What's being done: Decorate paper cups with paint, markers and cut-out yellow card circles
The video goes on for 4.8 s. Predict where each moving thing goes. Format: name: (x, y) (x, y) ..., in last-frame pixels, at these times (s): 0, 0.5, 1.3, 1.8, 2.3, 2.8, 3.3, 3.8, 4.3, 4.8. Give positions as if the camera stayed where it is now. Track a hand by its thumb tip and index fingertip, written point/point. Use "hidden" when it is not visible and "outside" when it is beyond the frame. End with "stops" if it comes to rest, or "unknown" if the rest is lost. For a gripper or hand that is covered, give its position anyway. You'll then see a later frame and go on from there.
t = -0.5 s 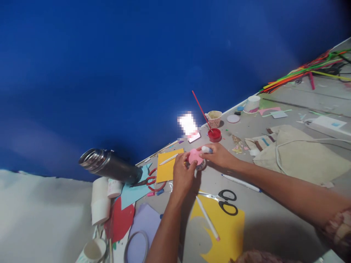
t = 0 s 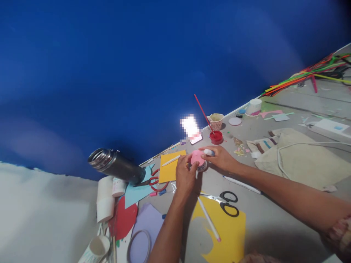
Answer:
pink paper circle: (198, 157) (198, 158) (198, 158) (199, 158) (194, 155) (175, 164) (198, 158) stops
white and blue glue stick: (209, 153) (207, 155) (210, 153) (221, 156) (221, 157) (224, 159) (224, 160) stops
left hand: (196, 162)/(195, 154) (196, 162)/(195, 155) (195, 163)/(193, 155) (204, 168)/(195, 149) (197, 158)/(193, 149) (182, 168)/(175, 158) (200, 163)/(195, 151) (203, 164)/(193, 148) (205, 160)/(195, 146) (208, 162)/(200, 145)
right hand: (201, 157)/(197, 152) (199, 161)/(196, 152) (202, 156)/(200, 150) (213, 160)/(211, 157) (214, 160)/(212, 159) (215, 165)/(216, 163) (214, 165)/(214, 163) stops

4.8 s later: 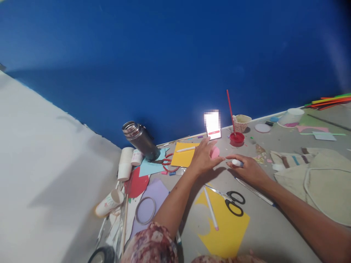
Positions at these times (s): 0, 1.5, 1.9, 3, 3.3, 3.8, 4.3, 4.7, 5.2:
pink paper circle: (215, 153) (212, 152) (212, 152) (207, 148) (192, 132) (171, 147) (148, 170) (148, 168) (133, 172)
short printed paper cup: hidden (215, 160) (216, 161) (212, 155) (198, 139) (177, 153) (155, 173) (155, 173) (140, 178)
white and blue glue stick: (237, 163) (237, 162) (239, 163) (239, 163) (239, 164) (236, 168) stops
left hand: (223, 159)/(218, 141) (223, 166)/(210, 138) (219, 159)/(209, 139) (212, 151)/(207, 140) (197, 135)/(192, 127) (175, 149)/(171, 140) (152, 170)/(148, 161) (152, 168)/(147, 160) (139, 172)/(132, 166)

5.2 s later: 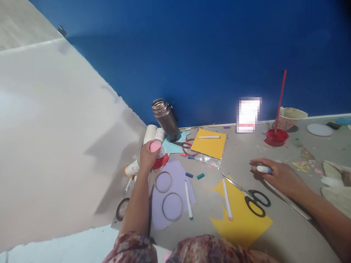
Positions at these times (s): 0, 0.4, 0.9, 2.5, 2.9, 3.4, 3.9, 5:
white and blue glue stick: (264, 169) (264, 170) (263, 171) hidden (260, 172) (259, 172) (258, 171) (255, 155)
left hand: (160, 148)/(155, 141) (152, 144)/(152, 140) (163, 147)/(161, 142) (152, 157)/(153, 143) (157, 152)/(150, 143) (157, 149)/(154, 143) (178, 149)/(177, 143) (198, 162)/(202, 152)

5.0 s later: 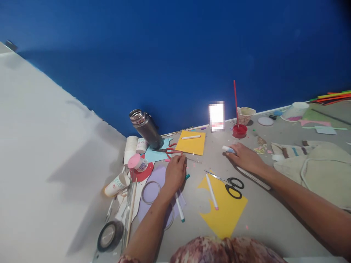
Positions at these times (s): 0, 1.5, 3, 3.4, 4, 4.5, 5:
pack of yellow and green paper: (190, 142) (192, 139) (199, 147) (200, 147) stops
left hand: (183, 165)/(185, 155) (189, 153)/(191, 153) (183, 147)/(181, 146) (189, 153)/(189, 155) (192, 153)/(187, 155) (191, 146)/(189, 152) (190, 146)/(187, 150)
right hand: (227, 152)/(228, 153) (210, 147)/(210, 146) (204, 136)/(202, 139) (206, 136)/(204, 138) (206, 136)/(205, 137) stops

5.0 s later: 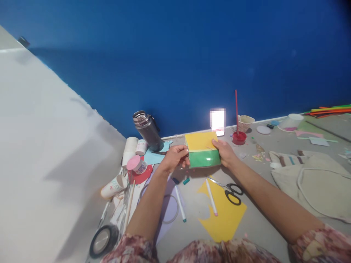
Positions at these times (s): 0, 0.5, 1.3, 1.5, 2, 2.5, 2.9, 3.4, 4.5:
pack of yellow and green paper: (202, 150) (192, 145) stops
black-handled scissors: (228, 189) (228, 189) (250, 188) (254, 188) (257, 184) (256, 186) stops
white marker with pink end: (211, 197) (211, 197) (195, 175) (188, 178) (187, 174) (186, 179) (186, 179) (185, 185) (261, 187)
white marker with teal end: (180, 204) (180, 204) (180, 204) (180, 204) (180, 204) (180, 204) (174, 193) stops
metal bangle ring: (149, 194) (149, 194) (149, 194) (149, 194) (149, 194) (149, 194) (149, 194) (151, 194) (203, 198)
left hand: (193, 150)/(189, 154) (178, 150)/(180, 150) (196, 193)/(196, 186) (194, 191)/(192, 186) (182, 182)/(182, 178) (174, 201)/(172, 201) (176, 199)/(173, 197) (166, 201)/(165, 206) (188, 214)/(198, 212)
right hand: (209, 139)/(207, 141) (209, 146)/(208, 142) (256, 194)/(258, 192) (258, 193)/(261, 193) (263, 187)/(263, 186) (237, 178)/(238, 180) (254, 198)/(255, 199) (193, 182)/(191, 182) (257, 184)/(249, 178)

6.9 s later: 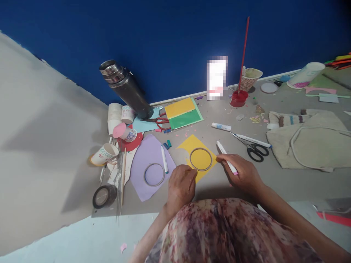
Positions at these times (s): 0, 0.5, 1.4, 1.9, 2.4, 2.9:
white marker with pink end: (227, 158) (241, 155) (237, 145) (221, 140) (191, 137) (230, 148)
left hand: (193, 174)/(198, 172) (199, 182)/(203, 175) (199, 179)/(201, 170) (203, 182)/(205, 174) (207, 184)/(205, 173) (201, 180)/(204, 171)
right hand: (224, 161)/(217, 159) (233, 156)/(227, 152) (234, 144)/(230, 145) (217, 139)/(217, 142) (184, 135)/(193, 138) (225, 149)/(220, 140)

